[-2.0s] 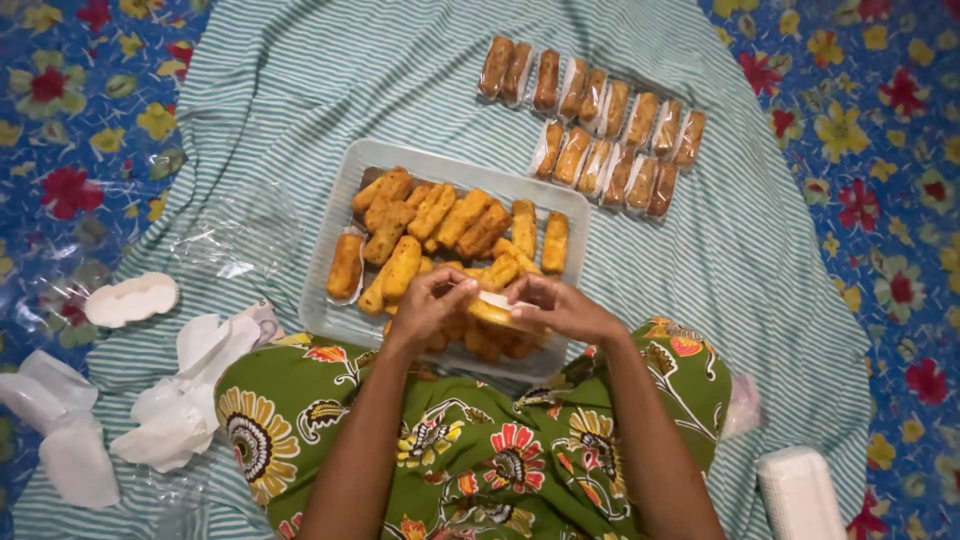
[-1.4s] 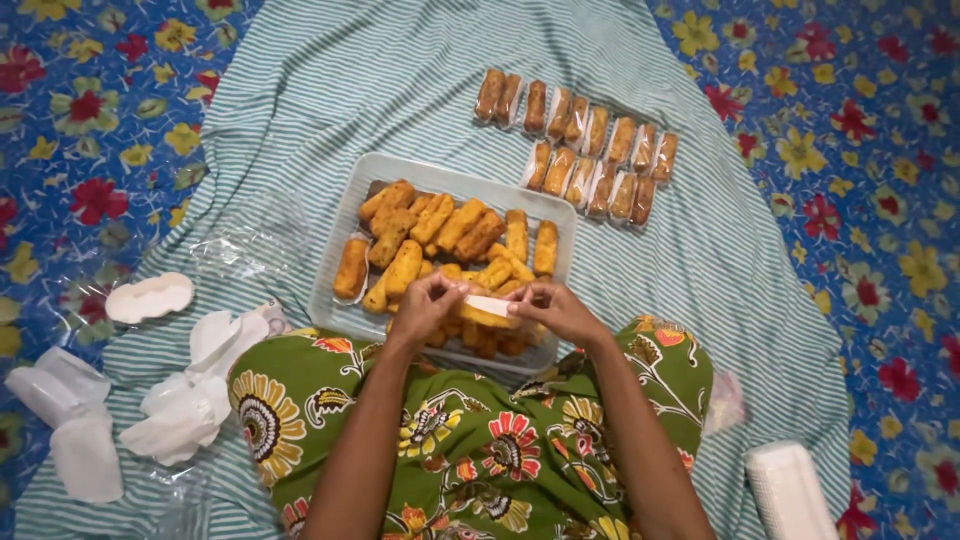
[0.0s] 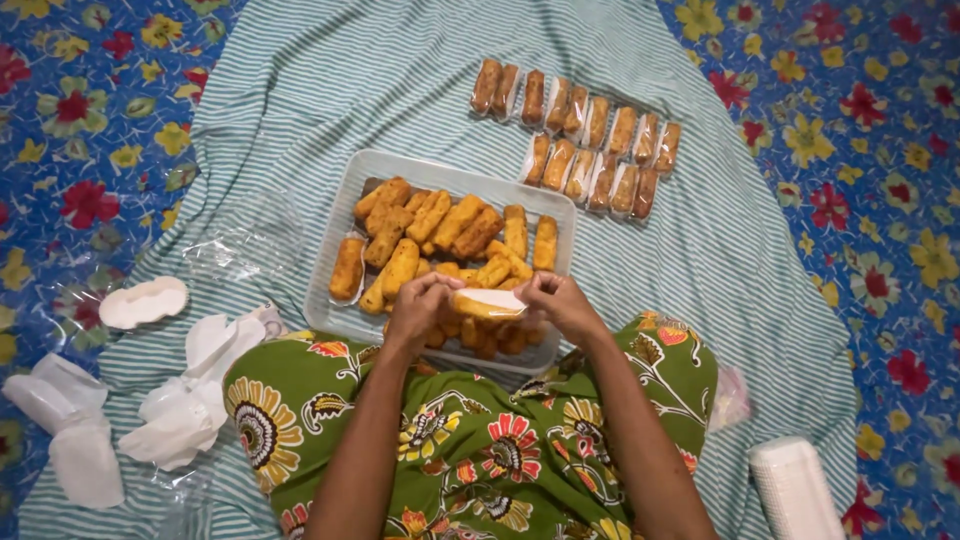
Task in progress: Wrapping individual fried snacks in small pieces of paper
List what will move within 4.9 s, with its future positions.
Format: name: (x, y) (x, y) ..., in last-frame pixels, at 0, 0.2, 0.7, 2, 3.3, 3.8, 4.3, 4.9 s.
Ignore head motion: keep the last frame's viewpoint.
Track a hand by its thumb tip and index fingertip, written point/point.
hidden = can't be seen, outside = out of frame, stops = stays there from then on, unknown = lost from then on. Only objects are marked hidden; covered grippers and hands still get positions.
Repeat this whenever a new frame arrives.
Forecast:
fried snack in white paper liner and clear plastic sleeve: (489, 305) (492, 294) (490, 296) (486, 323) (505, 304) (506, 305) (505, 315) (507, 328)
left hand: (445, 286)/(458, 280) (451, 281)/(458, 271) (487, 315)/(481, 271) (483, 336)/(480, 294) (481, 297)/(481, 278) (482, 300)/(484, 280) (481, 310)/(484, 292) (483, 320)/(491, 292)
right hand: (515, 295)/(529, 300) (523, 288)/(537, 293) (520, 283)/(536, 291) (490, 323)/(489, 278) (500, 330)/(485, 299) (496, 331)/(481, 301) (501, 343)/(489, 311) (501, 352)/(483, 322)

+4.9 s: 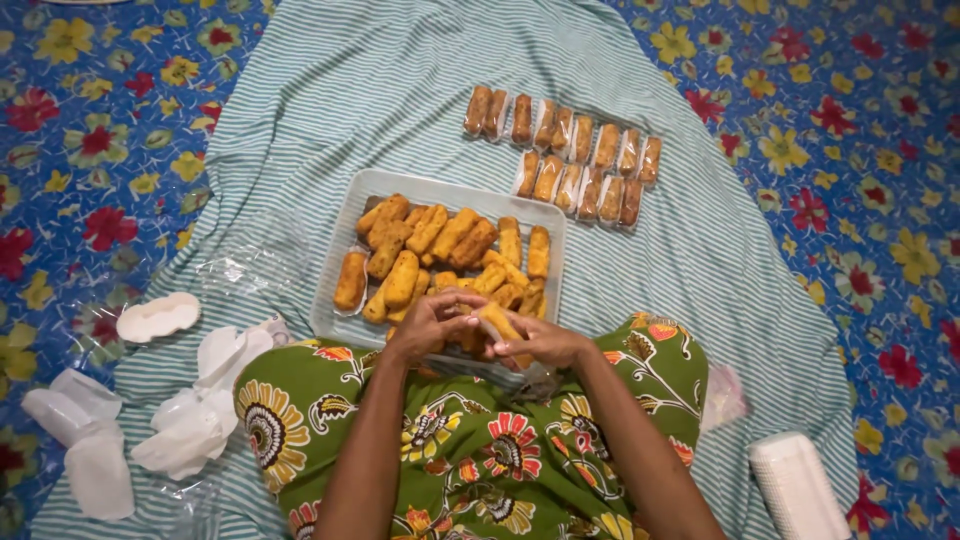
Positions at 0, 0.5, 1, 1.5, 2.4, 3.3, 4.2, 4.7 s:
fried snack in white paper liner and clear plastic sleeve: (501, 328) (500, 321) (498, 314) (496, 307) (559, 272) (551, 265) (545, 268) (553, 275)
left hand: (478, 321)/(484, 296) (477, 314)/(477, 297) (475, 307)/(480, 288) (467, 293)/(467, 284) (492, 315)/(494, 308) (507, 325)/(506, 307) (527, 332)/(519, 292) (515, 332)/(504, 321)
right hand: (495, 351)/(477, 324) (496, 341)/(479, 314) (492, 336)/(478, 308) (495, 316)/(480, 301) (561, 288)/(563, 256) (530, 295)/(553, 261) (517, 304)/(548, 264) (520, 305)/(552, 265)

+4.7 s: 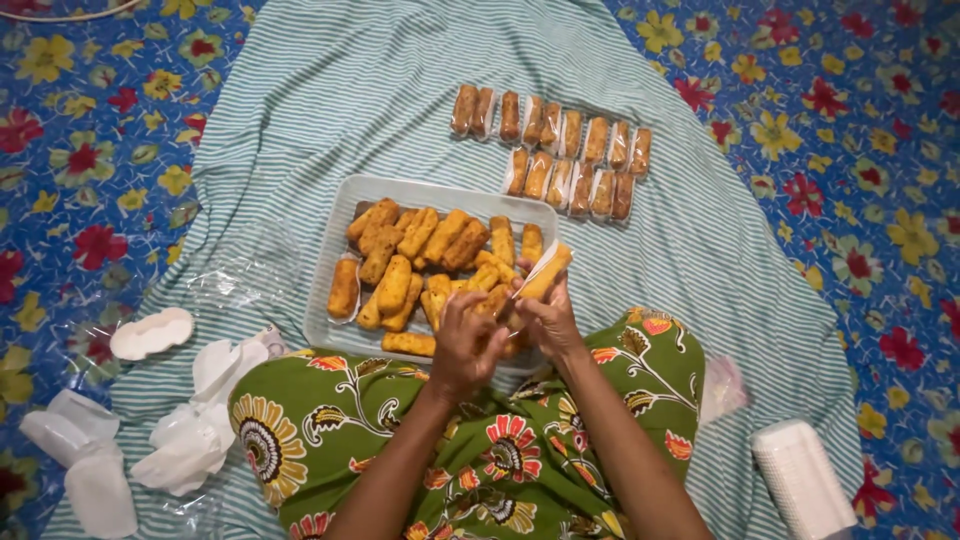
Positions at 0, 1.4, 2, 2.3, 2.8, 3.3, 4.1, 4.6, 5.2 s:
left hand: (508, 333)/(497, 322) (505, 310)/(509, 305) (511, 326)/(510, 324) (505, 332)/(507, 322) (515, 339)/(504, 315) (517, 316)/(512, 309) (498, 303)/(493, 307) (496, 315)/(489, 304) (481, 315)/(481, 318)

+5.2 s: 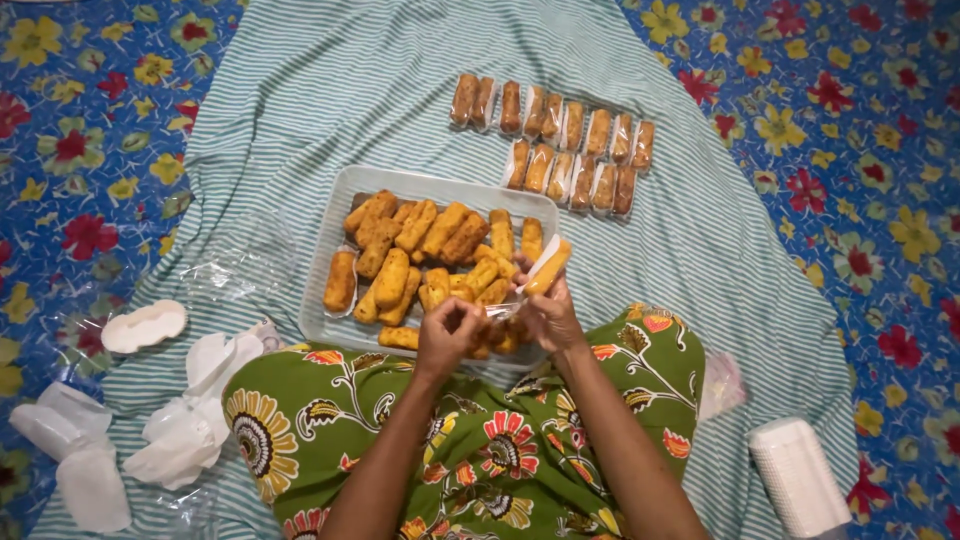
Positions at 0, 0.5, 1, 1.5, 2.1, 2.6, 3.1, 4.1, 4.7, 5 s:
fried snack in white paper liner and clear plastic sleeve: (546, 268) (533, 265) (545, 258) (535, 266) (535, 274) (506, 286) (494, 289) (482, 318) (481, 332) (480, 325)
left hand: (480, 311)/(480, 314) (503, 311)/(500, 314) (489, 302)/(488, 311) (501, 311)/(500, 312) (481, 304)/(481, 296) (484, 306)/(495, 286) (469, 285)/(477, 257) (450, 300)/(460, 280) (448, 316)/(466, 289) (446, 313)/(459, 296)
right hand: (520, 299)/(546, 259) (506, 303)/(533, 258) (518, 288)/(547, 246) (511, 303)/(535, 256) (514, 312)/(533, 263) (501, 332)/(504, 265) (496, 333)/(488, 264) (502, 361)/(477, 290) (500, 375)/(468, 297) (498, 371)/(466, 293)

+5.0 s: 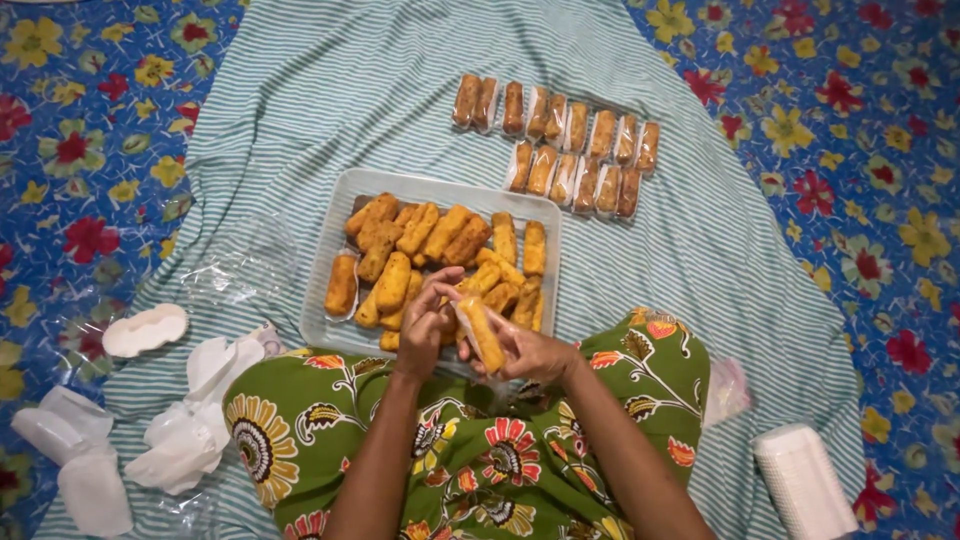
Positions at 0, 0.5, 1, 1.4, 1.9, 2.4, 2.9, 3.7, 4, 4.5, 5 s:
fried snack in white paper liner and clear plastic sleeve: (480, 333) (478, 325) (478, 329) (480, 333) (480, 330) (527, 269) (523, 270) (510, 292) (502, 300) (489, 311) (482, 308)
left hand: (446, 321)/(458, 304) (448, 302)/(458, 294) (449, 310)/(464, 292) (446, 315)/(455, 303) (447, 313)/(454, 292) (502, 329)/(491, 312) (499, 318)/(496, 313) (495, 321)/(493, 320) (496, 324)/(486, 321) (481, 319)/(466, 308) (456, 284)/(448, 274)
right hand: (499, 380)/(466, 300) (501, 372)/(466, 295) (498, 376)/(465, 298) (502, 377)/(469, 304) (503, 371)/(475, 300) (507, 309)/(528, 255) (513, 292)/(522, 260) (522, 281)/(500, 285) (508, 291)/(491, 282) (496, 308)/(496, 291) (482, 313)/(498, 288)

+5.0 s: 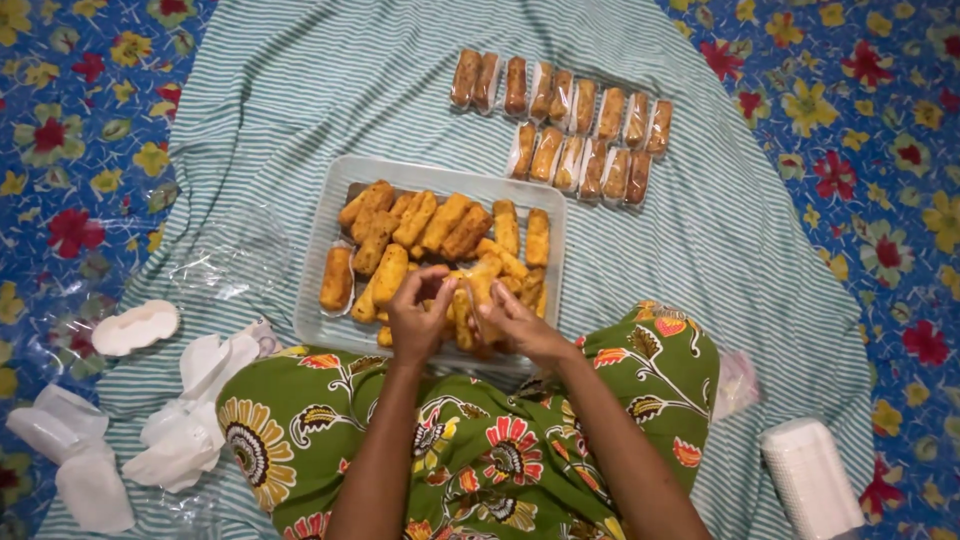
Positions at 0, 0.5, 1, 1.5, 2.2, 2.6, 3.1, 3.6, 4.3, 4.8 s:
left hand: (456, 280)/(447, 270) (472, 294)/(456, 267) (466, 296)/(447, 272) (445, 294)/(454, 294) (440, 282)/(449, 276) (432, 274)/(438, 274) (486, 313)/(453, 259) (457, 290)/(444, 268) (453, 286)/(450, 286) (460, 284)/(452, 287)
right hand: (483, 311)/(500, 281) (467, 357)/(486, 285) (469, 369)/(476, 296) (477, 375)/(473, 305) (475, 359)/(463, 304) (475, 355)/(469, 294) (486, 354)/(489, 289) (484, 364)/(485, 298) (487, 364)/(479, 299) (477, 367)/(466, 302)

